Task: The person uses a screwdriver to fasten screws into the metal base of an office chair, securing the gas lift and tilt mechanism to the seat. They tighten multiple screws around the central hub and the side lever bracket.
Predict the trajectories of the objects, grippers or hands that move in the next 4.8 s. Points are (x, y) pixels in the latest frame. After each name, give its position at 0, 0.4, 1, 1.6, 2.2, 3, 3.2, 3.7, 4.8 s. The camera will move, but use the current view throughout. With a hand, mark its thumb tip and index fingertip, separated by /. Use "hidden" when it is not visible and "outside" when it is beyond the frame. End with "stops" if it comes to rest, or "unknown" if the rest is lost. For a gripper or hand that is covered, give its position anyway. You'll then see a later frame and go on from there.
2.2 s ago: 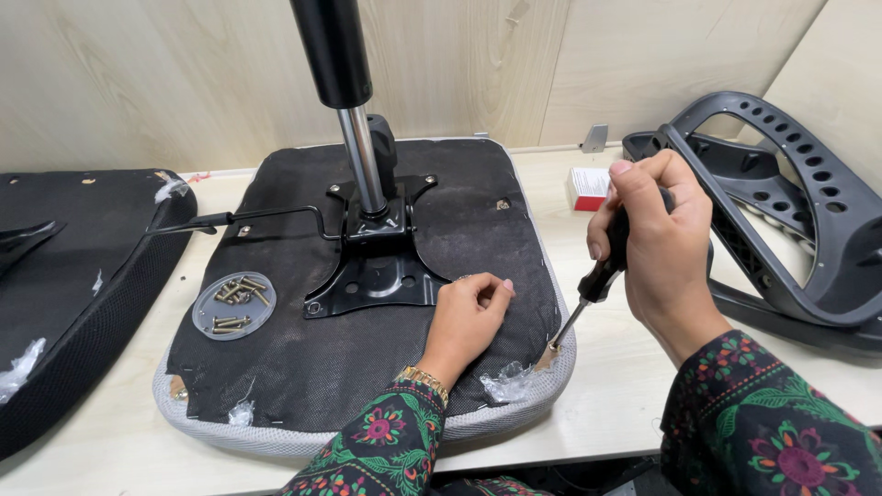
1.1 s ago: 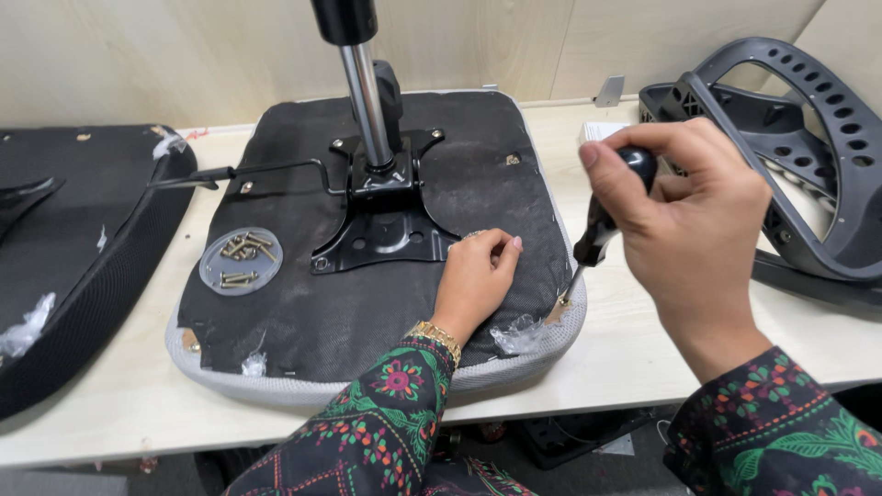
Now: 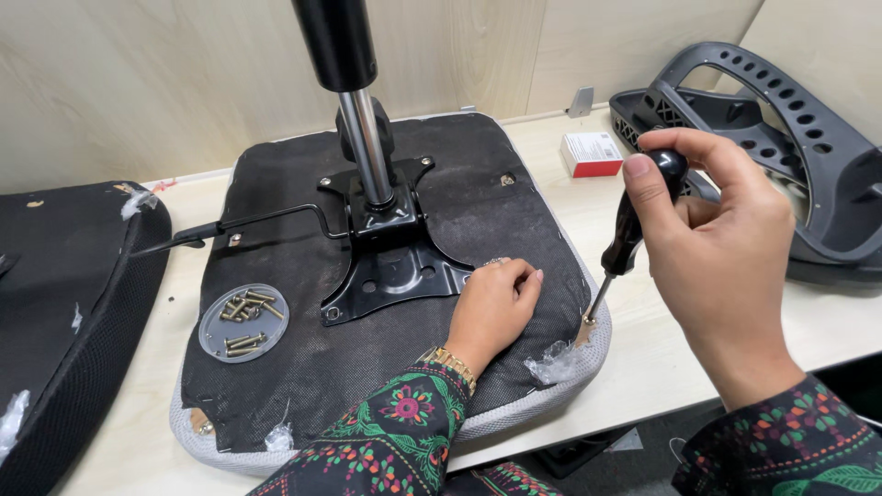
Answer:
black-handled screwdriver: (627, 237) (630, 238) (644, 242) (659, 249) stops
brass screw: (587, 321) (603, 327) (614, 330) (620, 334) stops
right hand: (633, 158)/(647, 143) (641, 162)/(643, 139) (655, 164)/(647, 144) (676, 167)/(668, 152) (678, 178)/(679, 154) (678, 178)/(677, 151) (677, 179)/(681, 157) (681, 175)/(691, 161) (681, 170)/(675, 165)

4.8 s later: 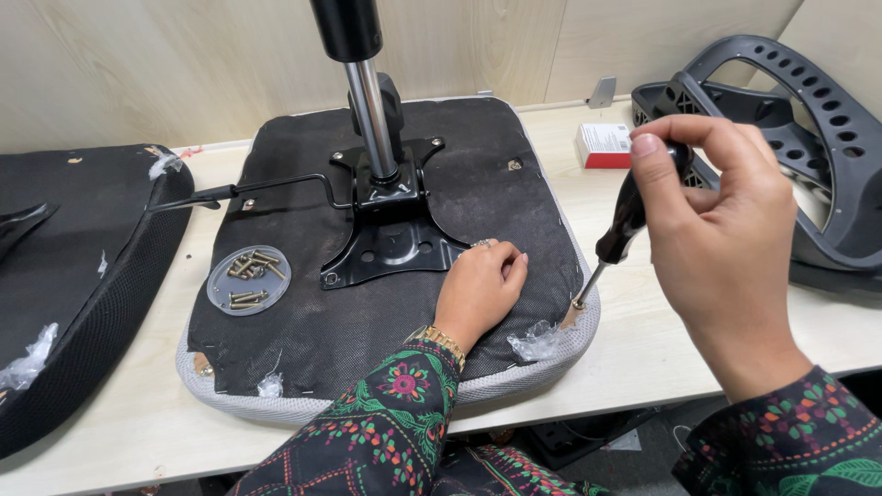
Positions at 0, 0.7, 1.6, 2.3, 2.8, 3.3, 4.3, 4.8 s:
black-handled screwdriver: (623, 226) (610, 230) (608, 223) (602, 221) (612, 219) (634, 220) (651, 235) (678, 230)
brass screw: (577, 304) (573, 307) (574, 305) (580, 302) (598, 302) (615, 296) (620, 311) (636, 313)
right hand: (643, 143)/(644, 140) (606, 150)/(622, 144) (597, 138)/(614, 131) (596, 137)/(605, 133) (598, 143)/(604, 134) (622, 163)/(625, 143) (643, 191)/(654, 146) (684, 176)/(698, 138)

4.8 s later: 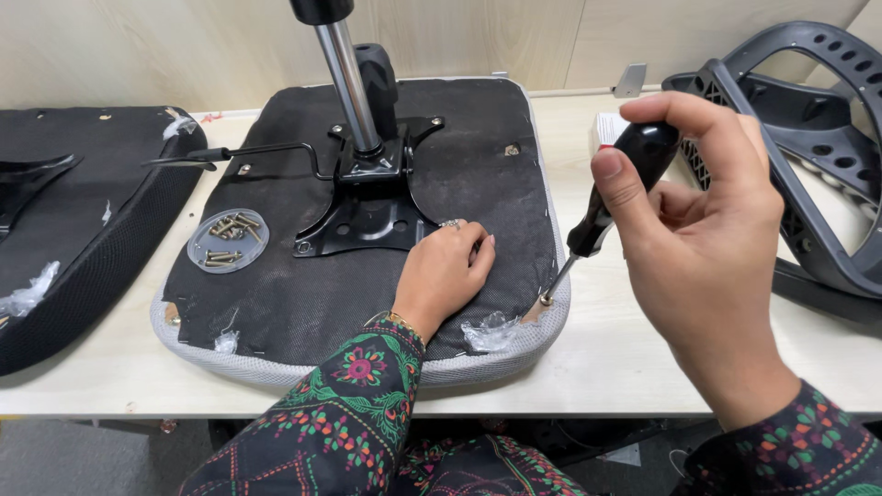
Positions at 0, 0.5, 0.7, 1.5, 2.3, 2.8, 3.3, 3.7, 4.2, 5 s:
black-handled screwdriver: (598, 216) (551, 217) (529, 211) (539, 218) (524, 203) (517, 208) (520, 198) (551, 208) (568, 211) (557, 210)
brass screw: (546, 300) (528, 302) (518, 299) (511, 299) (507, 290) (501, 293) (501, 287) (519, 291) (529, 295) (520, 294)
right hand: (603, 156)/(626, 116) (535, 152)/(555, 108) (525, 142)/(533, 105) (526, 130)/(552, 116) (512, 104)/(523, 101) (511, 111)/(517, 107) (510, 92)/(523, 97) (542, 101)/(562, 102) (567, 105)/(582, 104) (555, 104)/(580, 98)

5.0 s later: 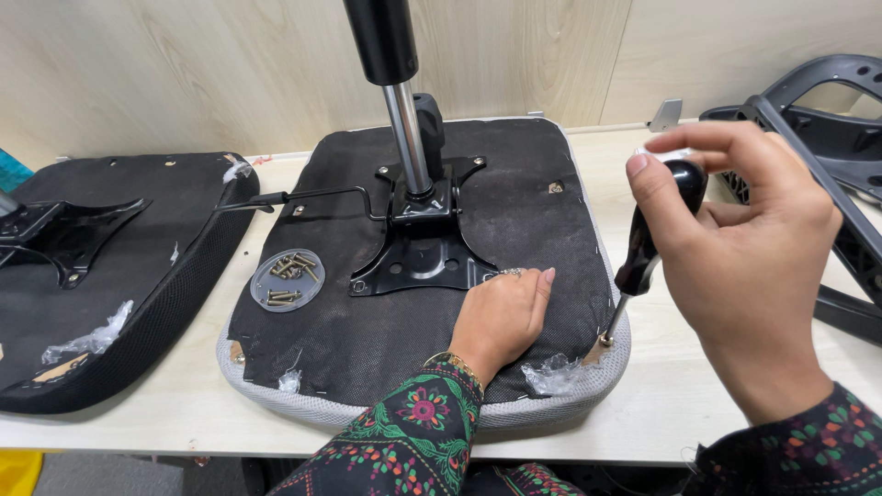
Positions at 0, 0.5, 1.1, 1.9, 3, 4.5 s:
black-handled screwdriver: (641, 256) (660, 261) (646, 265) (643, 251) (656, 256) (651, 266)
brass screw: (605, 340) (617, 345) (615, 352) (612, 343) (623, 346) (620, 359)
right hand: (638, 156)/(662, 149) (681, 164)/(683, 159) (645, 181)/(653, 170) (652, 160)/(648, 150) (664, 171)/(663, 154) (643, 184)/(647, 163)

